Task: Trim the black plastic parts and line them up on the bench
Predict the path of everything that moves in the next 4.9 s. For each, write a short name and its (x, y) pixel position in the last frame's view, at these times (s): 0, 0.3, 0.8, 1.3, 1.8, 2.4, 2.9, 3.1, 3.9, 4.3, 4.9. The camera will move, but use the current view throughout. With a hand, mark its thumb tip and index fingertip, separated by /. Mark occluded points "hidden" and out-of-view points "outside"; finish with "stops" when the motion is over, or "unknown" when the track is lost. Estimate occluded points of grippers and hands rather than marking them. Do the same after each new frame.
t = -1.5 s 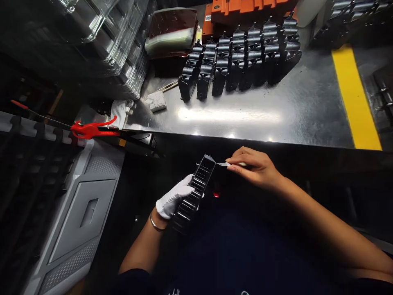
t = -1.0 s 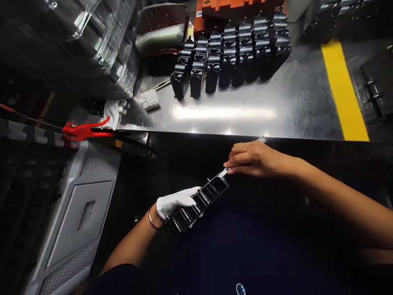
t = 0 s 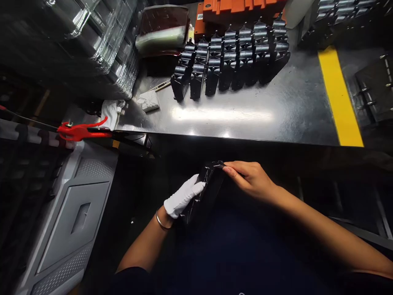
black plastic housing: (203, 190) (206, 175) (210, 181) (210, 182) (208, 185) (210, 189) (210, 193) (212, 191) (210, 189) (206, 175) (196, 175)
slim metal trimming knife: (233, 168) (249, 167) (254, 174) (255, 176) (255, 177) (247, 182) (244, 176) (245, 178) (244, 178) (234, 170) (225, 169)
left hand: (207, 183)/(209, 176) (208, 188)/(194, 165) (211, 197)/(202, 170) (214, 196)/(205, 174) (204, 190)/(201, 177) (205, 198)/(213, 188) (208, 198)/(209, 183) (208, 196)/(210, 184) (210, 191)/(212, 182) (194, 175)/(184, 161) (193, 174)/(197, 168)
right hand: (227, 168)/(223, 173) (227, 177)/(235, 173) (229, 189)/(245, 186) (229, 192)/(247, 189) (237, 178)/(244, 187) (236, 187)/(253, 195) (233, 214)/(238, 191) (228, 211)/(241, 192) (229, 203)/(247, 194) (219, 176)/(222, 176) (221, 169)/(213, 166)

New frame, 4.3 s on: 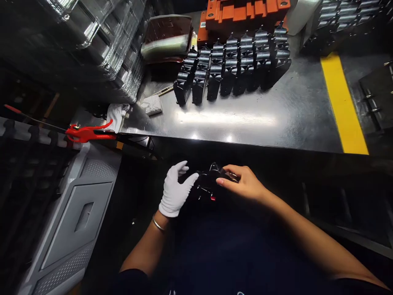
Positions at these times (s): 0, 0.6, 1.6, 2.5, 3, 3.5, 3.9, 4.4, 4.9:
black plastic housing: (206, 179) (196, 178) (198, 182) (196, 181) (195, 182) (204, 196) (192, 177) (181, 175) (192, 182)
slim metal trimming knife: (233, 175) (225, 173) (231, 178) (235, 195) (236, 189) (246, 178) (229, 174) (226, 169) (223, 188)
left hand: (194, 178)/(184, 165) (194, 178)/(197, 172) (197, 183)/(201, 180) (200, 195)/(204, 183) (197, 189)/(200, 179) (194, 185)/(192, 202) (198, 177)/(199, 175) (189, 174)/(188, 170) (194, 188)/(196, 177)
right hand: (218, 181)/(222, 180) (221, 174)/(213, 170) (225, 181)/(223, 183) (223, 215)/(234, 205) (216, 206)/(233, 203) (231, 190)/(222, 168) (217, 174)/(212, 176) (213, 166)/(215, 168) (212, 202)/(222, 195)

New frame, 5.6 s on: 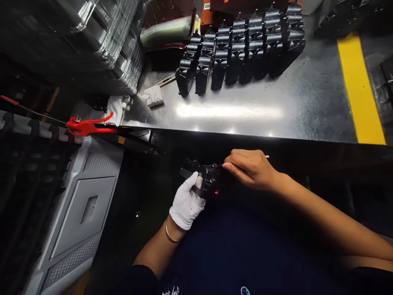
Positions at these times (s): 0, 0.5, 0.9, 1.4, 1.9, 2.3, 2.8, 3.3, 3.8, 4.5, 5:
black plastic housing: (201, 177) (206, 181) (197, 169) (202, 169) (197, 172) (195, 172) (181, 169) (177, 169) (183, 170) (197, 171) (207, 177)
slim metal trimming knife: (242, 161) (247, 167) (235, 162) (228, 163) (234, 170) (233, 170) (230, 171) (229, 170) (237, 168) (251, 170) (253, 168)
left hand: (197, 176)/(198, 172) (202, 179)/(207, 176) (191, 169)/(192, 163) (195, 171)/(199, 157) (195, 172)/(202, 159) (196, 173)/(202, 165) (193, 172)/(194, 170) (198, 175)/(190, 163) (200, 171)/(194, 161) (208, 175)/(210, 170) (210, 176)/(213, 176)
right hand: (224, 165)/(227, 170) (232, 182)/(249, 187) (226, 158)/(219, 167) (225, 158)/(221, 170) (224, 171)/(222, 178) (222, 170)/(220, 176) (223, 164)/(218, 173) (217, 168)/(220, 184) (224, 164)/(222, 169) (230, 195)/(236, 185) (228, 194)/(241, 184)

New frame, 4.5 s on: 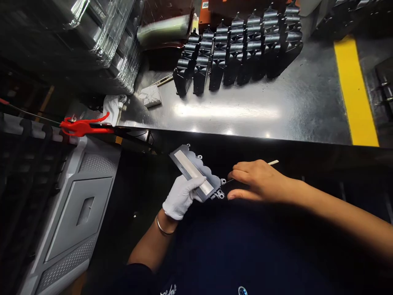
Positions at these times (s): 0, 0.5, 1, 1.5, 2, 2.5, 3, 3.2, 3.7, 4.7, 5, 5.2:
black plastic housing: (195, 173) (205, 178) (206, 179) (205, 179) (202, 173) (211, 197) (210, 193) (211, 194) (210, 194) (213, 195) (210, 190) (209, 188)
slim metal trimming knife: (249, 172) (251, 170) (249, 172) (248, 178) (232, 170) (234, 177) (230, 178) (230, 180) (232, 179) (236, 185) (235, 182) (237, 179)
left hand: (206, 177)/(208, 172) (208, 177)/(211, 177) (210, 178)/(211, 179) (206, 172)/(213, 179) (196, 167)/(196, 173) (215, 182)/(208, 190) (208, 175)/(203, 184) (208, 175)/(203, 184) (208, 174)/(202, 183) (211, 177)/(204, 184) (206, 170)/(201, 181) (204, 169)/(200, 181)
right hand: (227, 197)/(234, 187) (225, 196)/(238, 186) (226, 199)/(240, 188) (225, 198)/(214, 183) (215, 172)/(212, 163) (219, 179)/(215, 182) (222, 179)/(230, 193) (222, 181)/(233, 196) (227, 183)/(227, 193) (222, 206)/(240, 200) (220, 197)/(233, 191) (220, 193)/(234, 189)

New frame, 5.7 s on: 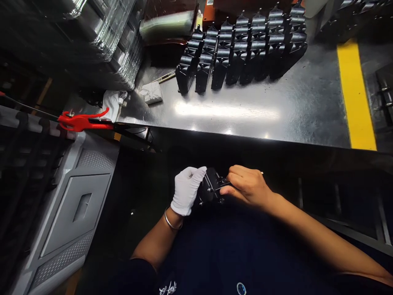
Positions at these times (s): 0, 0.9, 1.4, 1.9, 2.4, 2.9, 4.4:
black plastic housing: (209, 187) (206, 185) (206, 186) (211, 184) (214, 185) (195, 174) (314, 23)
black plastic housing: (386, 98) (386, 98) (386, 98) (386, 98) (386, 98) (386, 98) outside
slim metal trimming knife: (238, 180) (242, 175) (238, 178) (241, 184) (243, 185) (234, 182) outside
left hand: (205, 167)/(200, 180) (203, 160)/(201, 177) (203, 161)/(200, 178) (205, 165)/(202, 177) (204, 167)/(201, 176) (188, 155)/(193, 156) unknown
right hand: (221, 190)/(234, 189) (227, 172)/(227, 176) (224, 179)/(226, 188) (228, 187)/(236, 200) (225, 207)/(240, 201) (209, 199)/(210, 176) (382, 124)/(386, 118)

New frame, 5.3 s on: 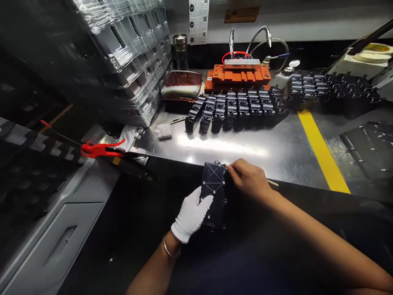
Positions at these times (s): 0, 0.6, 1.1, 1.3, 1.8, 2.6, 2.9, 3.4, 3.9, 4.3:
slim metal trimming knife: (252, 175) (252, 170) (252, 181) (254, 179) (253, 173) (249, 167) (251, 170) (251, 165) (249, 170) (250, 185)
left hand: (212, 195)/(216, 191) (211, 195)/(214, 190) (208, 195)/(207, 180) (208, 194)/(208, 181) (206, 193)/(203, 178) (205, 191)/(201, 177) stops
right hand: (228, 166)/(231, 172) (226, 164)/(232, 169) (228, 179)/(232, 182) (228, 178)/(233, 182) (226, 177)/(234, 181) (223, 175)/(233, 178) (225, 176)/(231, 180) (222, 175)/(233, 178) (225, 177)/(229, 180) (227, 184)/(229, 187)

